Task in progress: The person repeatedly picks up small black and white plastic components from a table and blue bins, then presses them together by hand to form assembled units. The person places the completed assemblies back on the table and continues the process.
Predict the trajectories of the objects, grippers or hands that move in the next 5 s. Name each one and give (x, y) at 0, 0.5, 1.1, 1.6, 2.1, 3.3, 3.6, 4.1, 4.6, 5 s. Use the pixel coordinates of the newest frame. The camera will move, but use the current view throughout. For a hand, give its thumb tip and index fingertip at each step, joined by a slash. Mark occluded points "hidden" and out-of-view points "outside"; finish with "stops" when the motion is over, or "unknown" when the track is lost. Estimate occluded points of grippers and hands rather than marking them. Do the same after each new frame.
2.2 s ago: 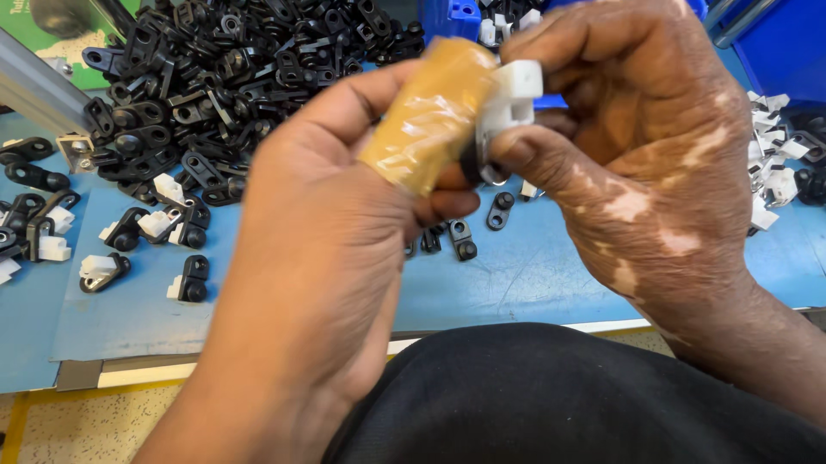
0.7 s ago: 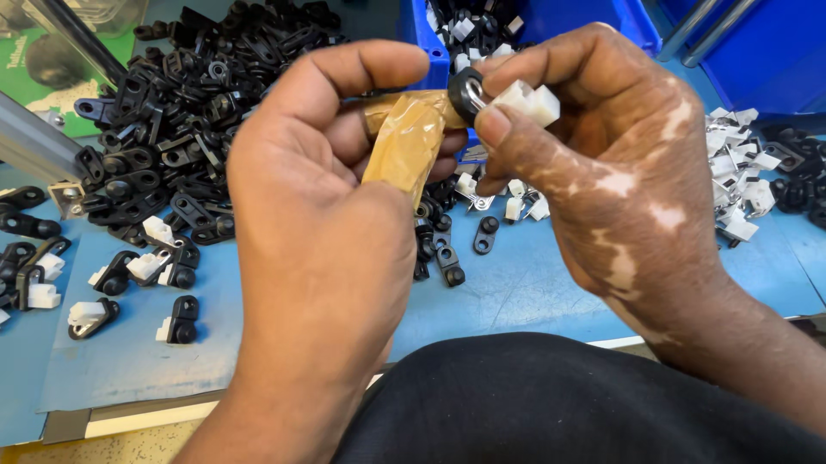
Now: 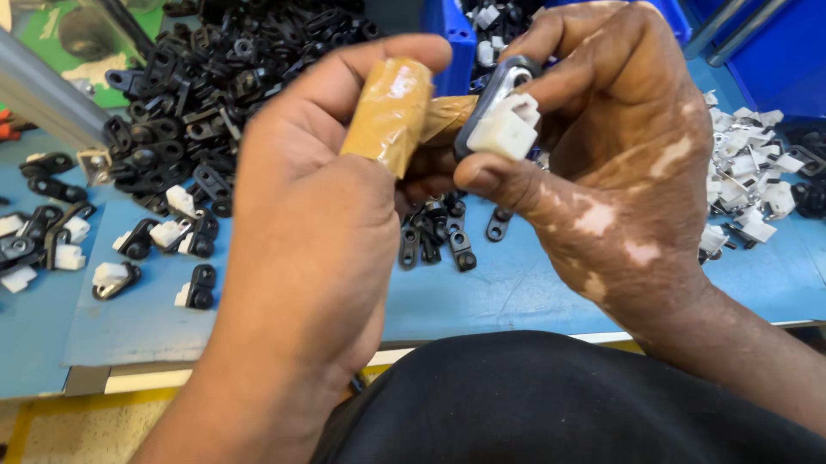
black link with white clip assembly: (498, 119) (206, 234) (116, 303) stops
white clip with metal tab: hidden hidden (522, 209) (441, 172) (405, 170) (545, 116) (554, 114) (573, 100) (562, 103) (545, 124)
black plastic link: hidden hidden (383, 242) (403, 234) (382, 209) (513, 139) (512, 140) (521, 110) (527, 77) (541, 90)
left hand: (430, 89)/(451, 64) (186, 246)/(165, 230) (410, 247)/(389, 241) (374, 251)/(375, 209) (317, 227)/(334, 207) (488, 93)/(492, 78) (482, 117)/(484, 105) (486, 99)/(481, 65) (531, 85)/(528, 24) (496, 121)/(504, 53)
right hand: (468, 182)/(544, 99) (434, 271)/(438, 237) (516, 229)/(532, 198) (431, 198)/(426, 187) (390, 208)/(371, 172) (546, 127)/(571, 83) (532, 127)/(577, 85) (532, 109)/(544, 77) (549, 100)/(569, 51) (534, 153)/(597, 92)

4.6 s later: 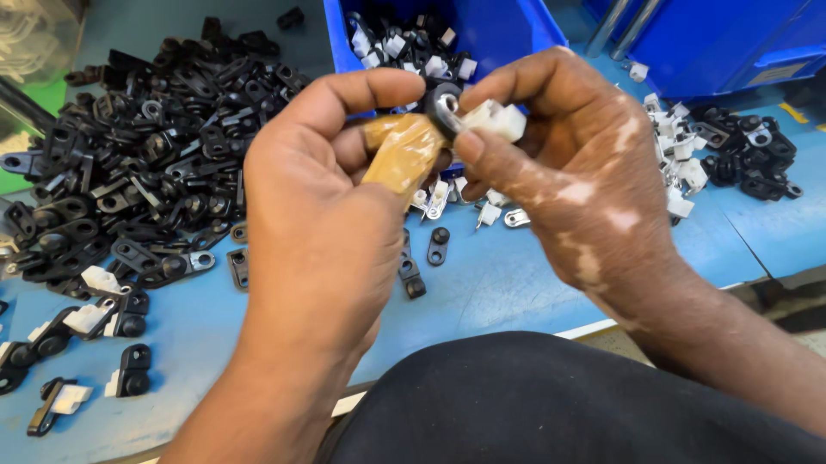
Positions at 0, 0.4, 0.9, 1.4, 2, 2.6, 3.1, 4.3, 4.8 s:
white clip with metal tab: (490, 122) (479, 144) (462, 169) (302, 249) (74, 363) stops
black plastic link: (445, 110) (462, 119) (444, 149) (273, 248) (85, 355) stops
white clip with metal tab: hidden hidden hidden (493, 206) (514, 217) (469, 218) (411, 200) (364, 182) (333, 197)
black plastic link: hidden hidden hidden (348, 267) hidden hidden (402, 228) (380, 224) (349, 223)
left hand: (436, 128)/(422, 73) (414, 163)/(410, 99) (376, 181)/(371, 145) (145, 299)/(89, 273) (378, 266)/(374, 245) (353, 264)/(331, 242) (382, 233)/(391, 210) (336, 199)/(336, 173) (303, 224)/(297, 213)
right hand: (454, 140)/(464, 92) (450, 190)/(497, 124) (398, 220)/(451, 153) (475, 230)/(482, 203) (512, 224)/(506, 205) (472, 227)/(465, 208) (421, 213)/(413, 185) (366, 225)/(376, 153) (300, 219)/(341, 164)

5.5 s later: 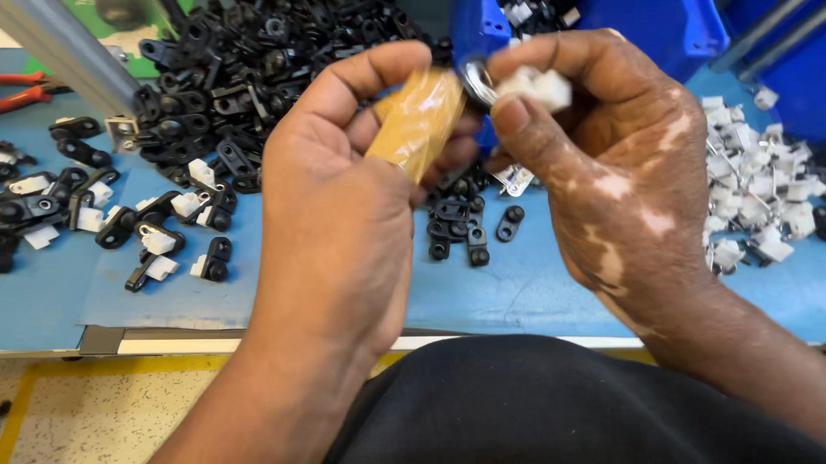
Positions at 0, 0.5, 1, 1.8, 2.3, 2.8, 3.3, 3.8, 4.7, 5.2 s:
white clip with metal tab: (532, 90) (539, 143) (511, 148) hidden hidden hidden hidden hidden hidden hidden
black plastic link: (475, 82) (536, 109) (503, 125) hidden hidden hidden hidden hidden hidden hidden
white clip with metal tab: hidden hidden hidden hidden (590, 252) (553, 196) (590, 162) (603, 135) (570, 104) (554, 68)
black plastic link: hidden hidden hidden hidden (446, 192) (512, 215) (534, 199) (543, 147) (541, 147) (501, 104)
left hand: (432, 118)/(421, 76) (530, 56)/(523, 20) (452, 169)/(442, 115) (433, 237)/(438, 214) (447, 202)/(452, 177) (497, 195)/(508, 192) (505, 192)/(523, 172) (509, 150)/(541, 162) (530, 106)/(528, 95) (459, 142)/(465, 93)
right hand: (499, 114)/(504, 79) (498, 192)/(566, 120) (466, 197)/(531, 134) (587, 232)/(585, 217) (601, 248)/(618, 248) (558, 192)/(546, 171) (607, 152)/(577, 145) (608, 160)/(619, 114) (569, 139)/(597, 88) (534, 98)/(571, 50)

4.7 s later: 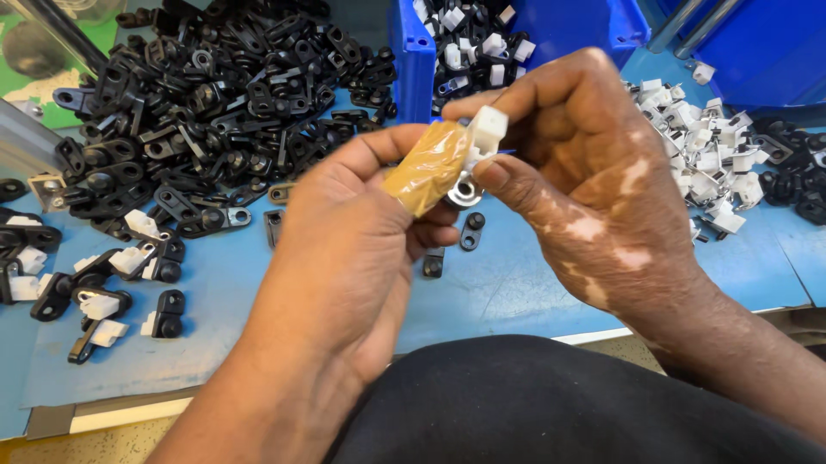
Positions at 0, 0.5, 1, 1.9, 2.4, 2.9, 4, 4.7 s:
white clip with metal tab: (484, 137) (454, 110) (299, 148) outside outside outside hidden hidden
black plastic link: (465, 180) (413, 147) (228, 191) outside outside outside hidden hidden
bunch of black and white assemblies: (132, 263) (132, 263) (132, 263) hidden hidden hidden (49, 303) (36, 290)
left hand: (447, 141)/(445, 127) (379, 188)/(380, 135) (133, 208)/(126, 168) outside outside outside (131, 313)/outside (11, 341)/outside
right hand: (487, 173)/(509, 116) (436, 145)/(470, 89) (256, 176)/(256, 143) unknown

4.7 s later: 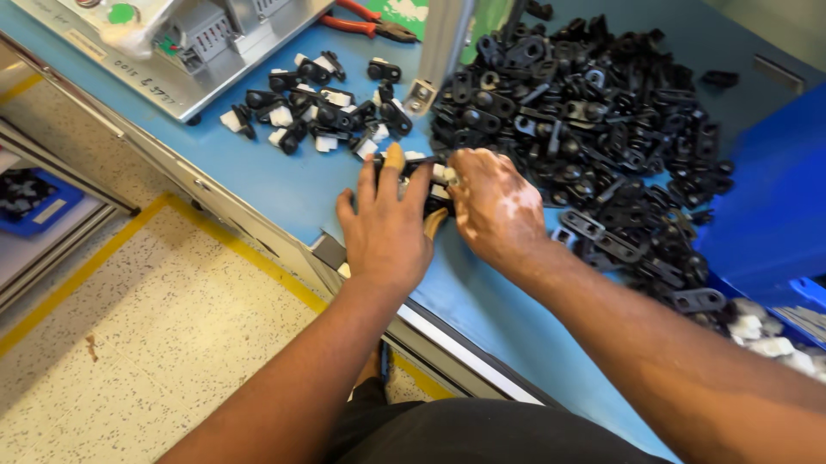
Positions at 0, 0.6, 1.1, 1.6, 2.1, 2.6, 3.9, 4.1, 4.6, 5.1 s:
bunch of black and white assemblies: (423, 183) (307, 96) (319, 89) (318, 73) (340, 24) hidden hidden hidden hidden hidden
handful of black plastic links: (650, 279) (650, 279) (650, 279) (650, 279) (650, 279) (650, 279) (685, 342) (682, 342) (685, 331) (713, 336)
left hand: (420, 220)/(422, 165) (318, 123)/(304, 80) (336, 133)/(328, 86) (340, 130)/(329, 62) (378, 94)/(363, 18) (789, 325)/(815, 281) outside outside outside outside
right hand: (454, 186)/(454, 168) (320, 106)/(324, 78) (353, 143)/(350, 75) (370, 162)/(379, 88) (608, 278)/(625, 221) outside outside outside outside outside

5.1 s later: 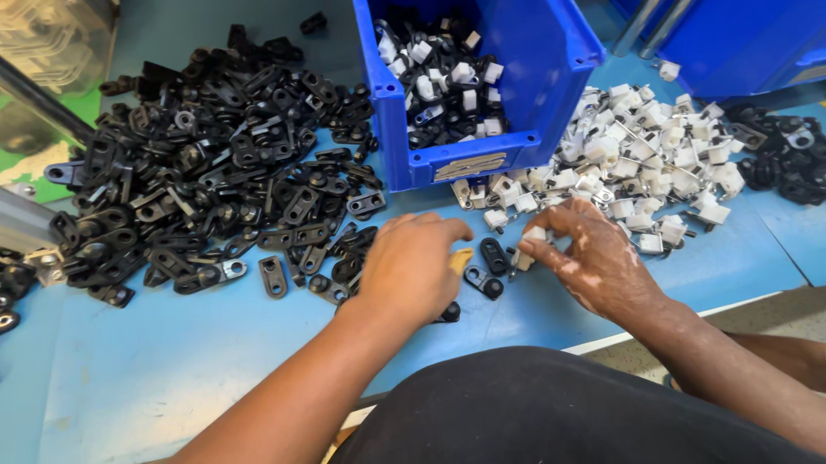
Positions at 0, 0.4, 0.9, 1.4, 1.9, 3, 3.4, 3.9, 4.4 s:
handful of black plastic links: (381, 271) (397, 274) (380, 275) (397, 273) (397, 273) (395, 280) (355, 303) (355, 303) (377, 306)
handful of white clips: (523, 226) (533, 221) (506, 208) (523, 218) (553, 243) (501, 254) (513, 241) (513, 245) (479, 268)
bunch of black plastic links: hidden hidden hidden hidden (347, 121) (347, 121) (341, 151) (372, 241) (363, 252)
left hand: (449, 264)/(468, 237) (454, 280)/(472, 258) (432, 278)/(446, 255) (467, 230)/(461, 194) (534, 234)/(527, 182) (426, 287)/(364, 218) (378, 160)/(364, 130) (373, 276)/(370, 213) (373, 346)/(346, 254)
right hand: (525, 246)/(531, 239) (529, 246)/(542, 232) (481, 237)/(488, 220) (539, 228)/(542, 221) (593, 215)/(585, 206) (533, 224)/(537, 222) (437, 267)/(446, 256) (443, 247)/(455, 240) (463, 239)/(470, 233)

